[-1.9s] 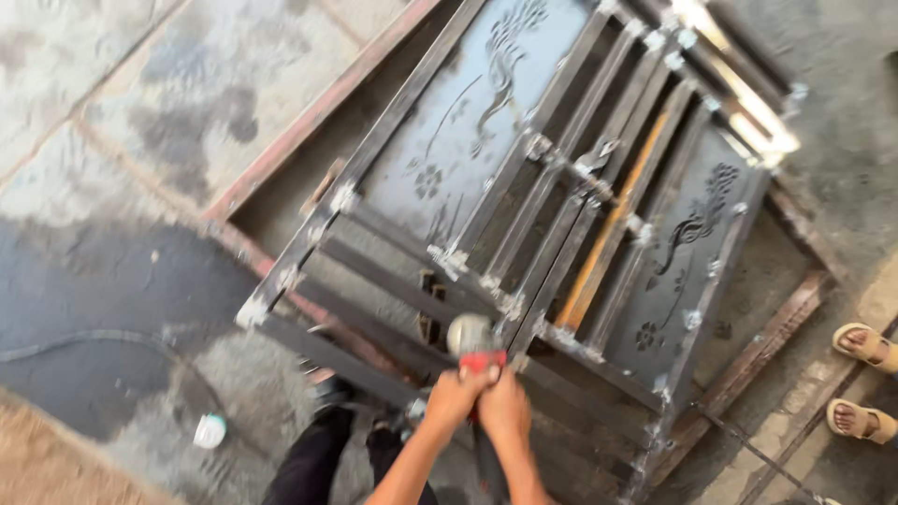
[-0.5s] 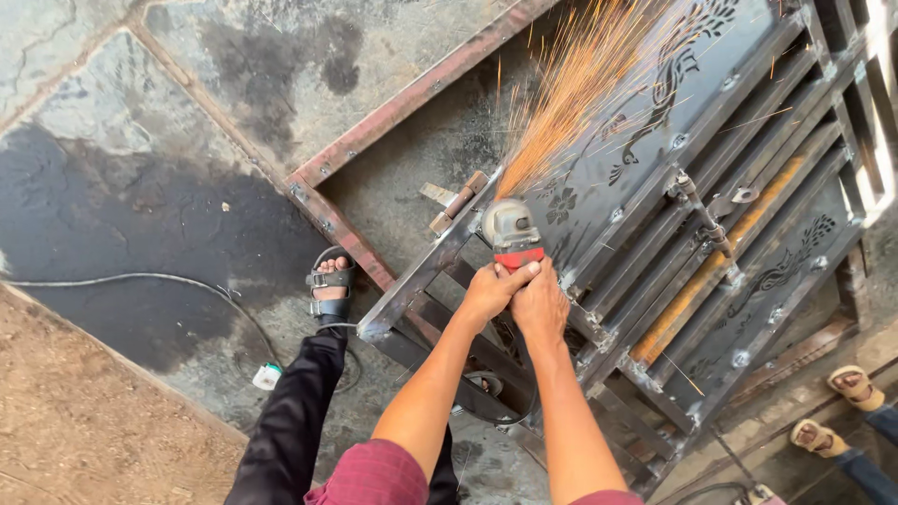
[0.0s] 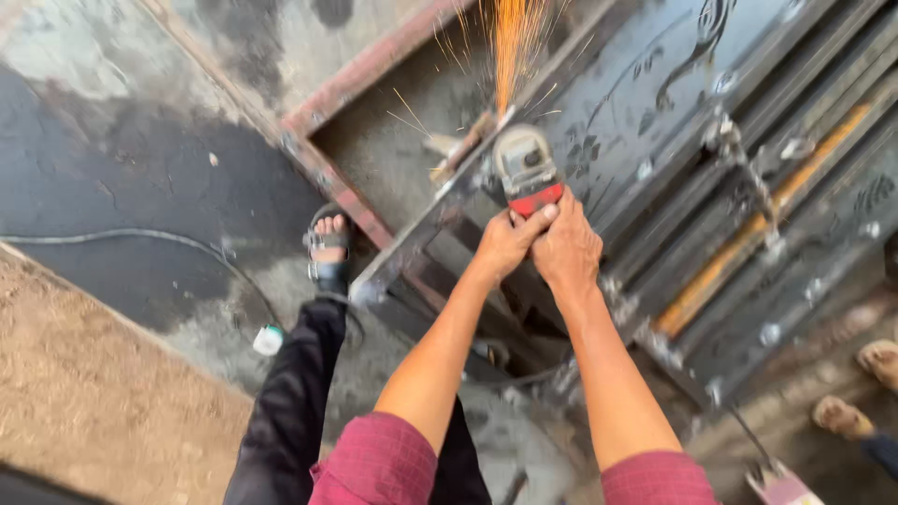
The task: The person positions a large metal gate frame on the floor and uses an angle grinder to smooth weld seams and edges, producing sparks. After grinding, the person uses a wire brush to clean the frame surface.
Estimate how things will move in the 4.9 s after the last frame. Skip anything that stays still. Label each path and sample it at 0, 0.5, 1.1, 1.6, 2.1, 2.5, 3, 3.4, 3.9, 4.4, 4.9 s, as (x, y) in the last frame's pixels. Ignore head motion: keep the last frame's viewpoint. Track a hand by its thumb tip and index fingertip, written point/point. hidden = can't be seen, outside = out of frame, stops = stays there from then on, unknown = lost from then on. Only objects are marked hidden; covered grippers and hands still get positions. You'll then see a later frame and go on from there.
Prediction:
left hand: (558, 203)/(546, 205) (553, 210)/(546, 210) (548, 204)/(538, 220) (542, 201)/(531, 224) (538, 205)/(530, 225) (558, 215)/(552, 229) (560, 208)/(552, 216) (558, 212)/(548, 208) (557, 212)/(553, 217) (549, 213)/(549, 227) (555, 208)/(551, 236)
right hand: (509, 207)/(560, 174) (512, 212)/(553, 178) (501, 210)/(551, 180) (504, 208)/(547, 178) (496, 210)/(548, 184) (510, 220)/(560, 185) (512, 213)/(558, 180) (514, 214)/(556, 177) (516, 217)/(564, 180) (522, 220)/(561, 187) (519, 217)/(567, 213)

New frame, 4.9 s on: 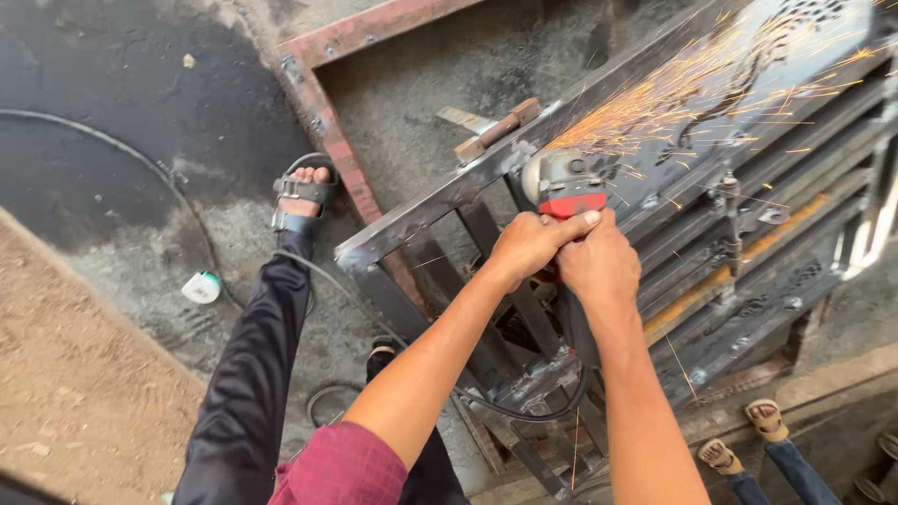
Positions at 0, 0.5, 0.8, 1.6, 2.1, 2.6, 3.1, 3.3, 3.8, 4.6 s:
red corded angle grinder: (571, 201) (568, 192) (568, 193) (567, 202) (574, 203) (559, 212) (561, 211) (566, 212) (555, 216) (562, 210)
left hand: (590, 217)/(568, 246) (593, 205)/(578, 229) (591, 206)/(574, 232) (590, 218)/(569, 250) (597, 219)/(575, 245) (585, 228)/(568, 228) (584, 224)/(569, 219) (585, 228)/(569, 228) (581, 229)/(567, 229) (581, 227)/(563, 236)
right hand: (546, 217)/(590, 226) (547, 212)/(592, 220) (546, 209)/(591, 218) (552, 219)/(591, 225) (558, 215)/(594, 215) (535, 224)/(593, 193) (542, 218)/(594, 180) (539, 223)/(594, 189) (530, 227)/(589, 192) (532, 225)/(587, 199)

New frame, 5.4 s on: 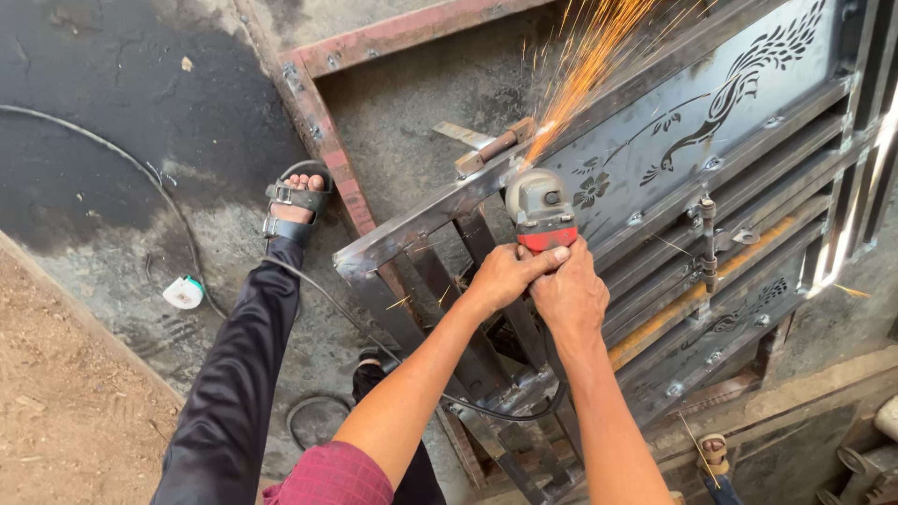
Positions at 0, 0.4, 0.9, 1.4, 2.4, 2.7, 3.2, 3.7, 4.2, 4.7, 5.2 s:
red corded angle grinder: (546, 234) (544, 234) (545, 230) (547, 226) (548, 244) (542, 276) (503, 273) (493, 273) (486, 279) (445, 309) (440, 312)
left hand: (569, 250)/(541, 268) (561, 253)/(533, 273) (564, 248)/(532, 275) (560, 248)/(532, 272) (570, 261)/(541, 256) (560, 295)/(525, 298) (520, 292)/(494, 285) (513, 293)/(484, 298) (506, 299)/(481, 301) (461, 329)/(441, 335) (453, 334)/(441, 336)
right hand: (524, 247)/(568, 238) (517, 247)/(560, 254) (518, 242)/(561, 253) (518, 239)/(560, 249) (518, 240)/(569, 236) (515, 277)/(557, 280) (475, 281)/(529, 259) (466, 281)/(509, 286) (458, 288)/(499, 287) (418, 327)/(463, 307) (415, 334)/(462, 303)

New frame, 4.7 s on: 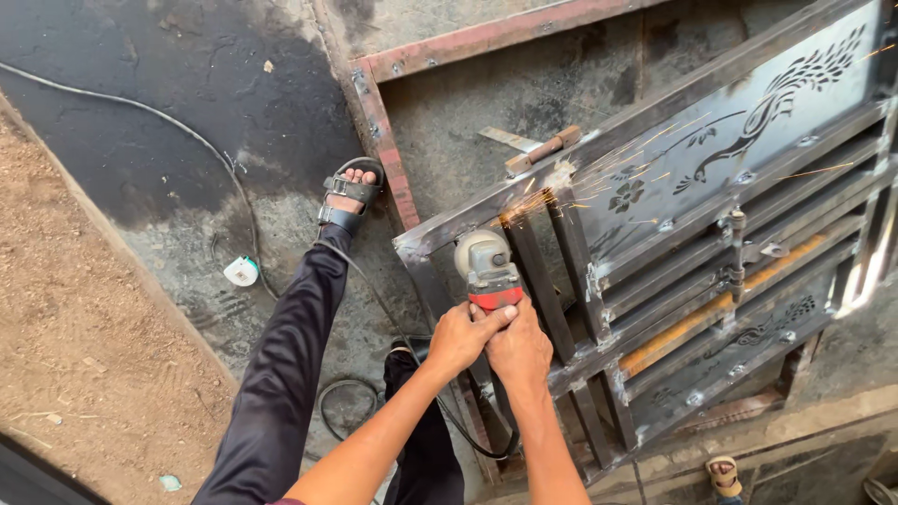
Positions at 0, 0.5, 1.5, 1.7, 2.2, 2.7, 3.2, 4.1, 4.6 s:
red corded angle grinder: (495, 293) (490, 295) (498, 283) (504, 282) (498, 287) (506, 283) (506, 284) (506, 287) (513, 283)
left hand: (511, 311)/(488, 317) (503, 314)/(488, 318) (511, 301)/(508, 299) (513, 302)/(506, 305) (511, 301)/(506, 304) (514, 303)/(505, 307) (517, 302)/(507, 305) (521, 303)/(510, 307) (528, 300)/(511, 314)
right hand: (472, 306)/(511, 293) (469, 313)/(510, 289) (481, 300)/(522, 264) (485, 300)/(526, 267) (489, 302)/(523, 267) (484, 302)/(524, 274) (488, 303)/(525, 272) (490, 306)/(527, 275) (493, 300)/(529, 281)

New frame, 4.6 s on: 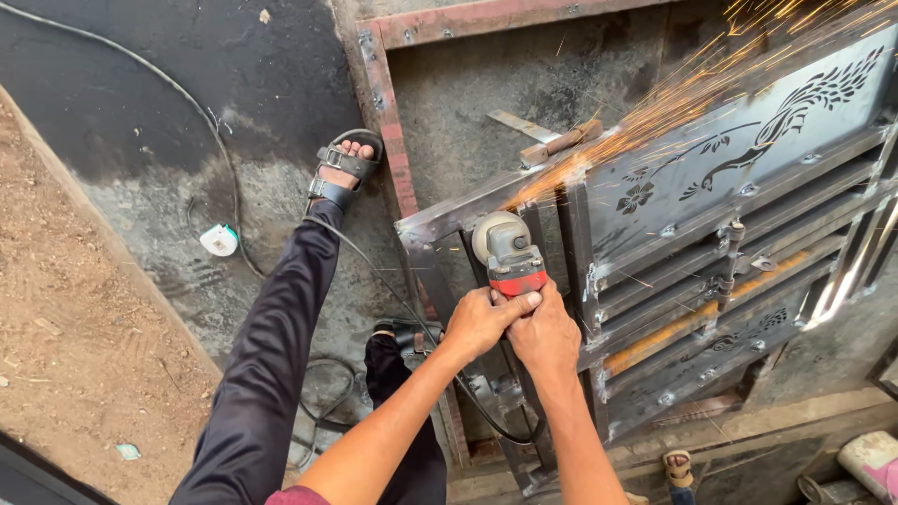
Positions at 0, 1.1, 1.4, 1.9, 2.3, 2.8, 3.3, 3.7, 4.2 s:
red corded angle grinder: (518, 279) (497, 287) (511, 285) (535, 393) (466, 497) outside outside outside outside
left hand: (534, 299)/(511, 311) (521, 299)/(507, 302) (532, 301)/(507, 301) outside/(497, 389) outside outside outside outside outside
right hand: (497, 296)/(534, 278) (477, 299)/(520, 265) (486, 288)/(538, 265) (560, 377)/(537, 369) outside/(473, 476) outside outside outside outside

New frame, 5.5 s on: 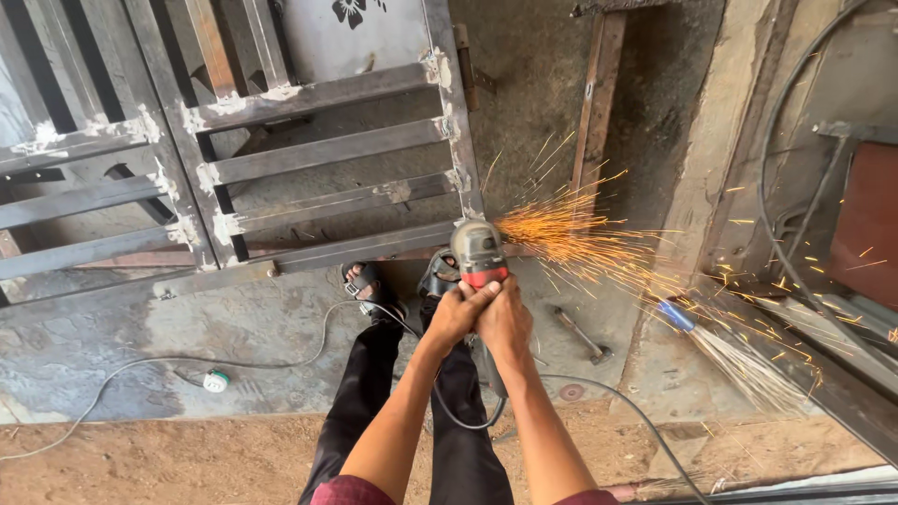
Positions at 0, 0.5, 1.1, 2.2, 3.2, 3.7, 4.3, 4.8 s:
red corded angle grinder: (484, 274) (491, 223) (491, 194) (486, 190) (484, 193) (494, 194) (502, 212) (498, 195)
left hand: (502, 278)/(490, 289) (513, 210)/(513, 235) (506, 185)/(514, 205) (498, 180)/(511, 196) (491, 183)/(505, 210) (500, 188)/(512, 208) (503, 209)/(513, 233) (504, 191)/(513, 214)
right hand: (454, 276)/(501, 271) (474, 225)/(511, 210) (483, 199)/(511, 174) (478, 195)/(504, 173) (483, 205)/(513, 186) (494, 210)/(520, 190) (499, 232)/(530, 216) (497, 214)/(527, 198)

